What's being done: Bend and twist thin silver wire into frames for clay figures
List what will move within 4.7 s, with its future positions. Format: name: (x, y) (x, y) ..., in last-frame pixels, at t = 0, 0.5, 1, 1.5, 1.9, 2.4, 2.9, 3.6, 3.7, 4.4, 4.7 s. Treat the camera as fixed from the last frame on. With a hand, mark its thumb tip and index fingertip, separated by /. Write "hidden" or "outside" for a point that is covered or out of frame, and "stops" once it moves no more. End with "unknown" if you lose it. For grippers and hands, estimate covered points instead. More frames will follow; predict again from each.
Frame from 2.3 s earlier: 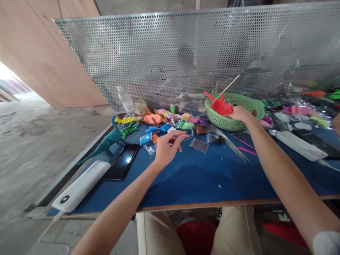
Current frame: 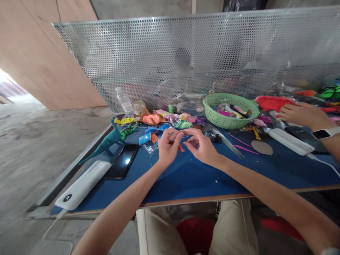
silver wire frame: (184, 136) (178, 126) (189, 138) (192, 140) (193, 147) (193, 147) (196, 150) (197, 148) (197, 148) (201, 150) (202, 151)
straight silver wire strand: (197, 112) (169, 119) (174, 124) (177, 125) (177, 125) (174, 123) (174, 124) (169, 122) (168, 121) (159, 112) (161, 112)
left hand: (183, 135)/(178, 135) (162, 124)/(160, 124) (171, 126)/(173, 127) (178, 132)/(180, 131) (177, 131)/(177, 129) (176, 129)/(175, 127) (177, 130)/(177, 132) (177, 132)/(176, 134) (178, 132)/(176, 134) (168, 126)/(169, 131) (169, 127)/(170, 133)
right hand: (186, 144)/(185, 131) (176, 140)/(175, 115) (196, 144)/(190, 126) (200, 148)/(196, 128) (195, 150)/(191, 136) (195, 149)/(191, 139) (197, 144)/(192, 138) (198, 140)/(194, 137) (197, 141)/(194, 138) stops

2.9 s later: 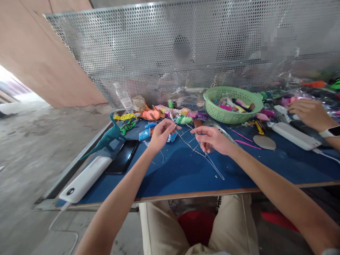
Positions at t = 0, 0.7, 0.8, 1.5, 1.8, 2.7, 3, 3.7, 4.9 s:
straight silver wire strand: (172, 119) (166, 116) (166, 116) (156, 107) (158, 106) (169, 114) (171, 113) (173, 112) (173, 108)
left hand: (175, 125)/(175, 127) (176, 127)/(174, 129) (176, 127)/(175, 130) (166, 121)/(167, 126) (167, 122)/(169, 128) (169, 124)/(173, 123) (170, 123)/(174, 123) (173, 123)/(176, 124) (179, 128)/(180, 131)
right hand: (196, 139)/(191, 133) (197, 135)/(193, 132) (196, 136)/(193, 133) (199, 134)/(194, 133) (198, 136)/(193, 135) (194, 139)/(193, 138) (197, 139)/(196, 137) (186, 128)/(183, 128) (187, 129)/(184, 129)

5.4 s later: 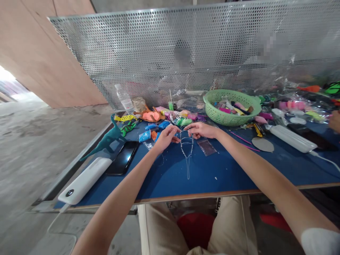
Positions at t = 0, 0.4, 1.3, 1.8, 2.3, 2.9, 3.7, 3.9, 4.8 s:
silver wire frame: (187, 149) (189, 148) (186, 146) (189, 145) (193, 144) (192, 145) (192, 145) (192, 147) (188, 149)
straight silver wire strand: (173, 108) (166, 109) (167, 106) (176, 113) (180, 112) (169, 107) (175, 107) (177, 110) (179, 112)
left hand: (178, 129)/(179, 131) (177, 129)/(179, 131) (174, 131)/(176, 134) (180, 138)/(182, 142) (184, 141)/(185, 145) (180, 135)/(182, 139) (172, 111)/(174, 112) (175, 115)/(177, 116) (180, 119)/(181, 120)
right hand: (188, 132)/(185, 131) (189, 131)/(185, 130) (193, 155)/(193, 147) (194, 153)/(193, 152) (199, 153)/(198, 153) (203, 153)/(201, 144) (195, 124)/(194, 126) (191, 128)/(189, 130) (189, 129)/(186, 131)

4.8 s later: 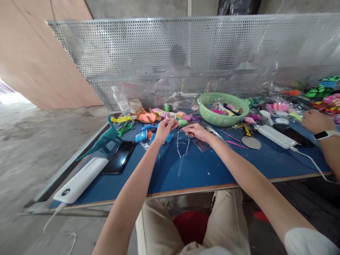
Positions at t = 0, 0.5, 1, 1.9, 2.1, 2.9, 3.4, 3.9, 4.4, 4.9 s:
silver wire frame: (183, 147) (188, 151) (190, 152) (193, 151) (190, 151) (185, 151) (181, 150) (183, 150) stops
straight silver wire strand: (174, 113) (177, 116) (178, 118) (183, 120) (183, 119) (183, 117) (183, 112) (184, 110) (183, 102) (179, 101)
left hand: (175, 120)/(176, 121) (179, 123)/(182, 124) (180, 128)/(182, 126) (183, 128)/(186, 127) (183, 127)/(184, 128) (183, 127)/(184, 126) (184, 127)/(185, 126) (183, 125)/(184, 124) stops

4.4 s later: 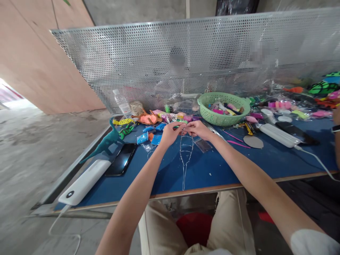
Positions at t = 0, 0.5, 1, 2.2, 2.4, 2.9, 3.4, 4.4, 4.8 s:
straight silver wire strand: (183, 103) (178, 102) (175, 102) (188, 99) (186, 99) (185, 99) (190, 99) (194, 100) (199, 106)
right hand: (184, 130)/(185, 131) (183, 130)/(185, 127) (183, 129)/(183, 126) (184, 126)/(184, 127) (185, 125)/(184, 127) (185, 125)/(184, 127) (185, 124)/(185, 126) (185, 124)/(183, 124) (186, 127)/(184, 128)

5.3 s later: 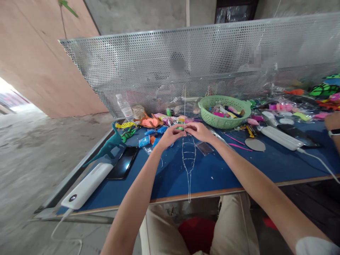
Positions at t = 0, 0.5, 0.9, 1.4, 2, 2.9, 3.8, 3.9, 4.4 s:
silver wire frame: (189, 159) (188, 156) (186, 155) (184, 154) stops
straight silver wire strand: (185, 105) (177, 106) (180, 108) (175, 110) (170, 108) (178, 107) (183, 105) (184, 103) (191, 105)
left hand: (186, 134)/(187, 128) (186, 133)/(185, 130) (185, 131)/(185, 131) (184, 129)/(184, 130) (182, 129)/(183, 130) (183, 128)/(184, 128) stops
right hand: (186, 130)/(184, 130) (185, 137)/(182, 133) (185, 136)/(183, 133) (186, 134)/(182, 126) (186, 133)/(182, 129) (184, 132)/(181, 130) (185, 130)/(183, 130) stops

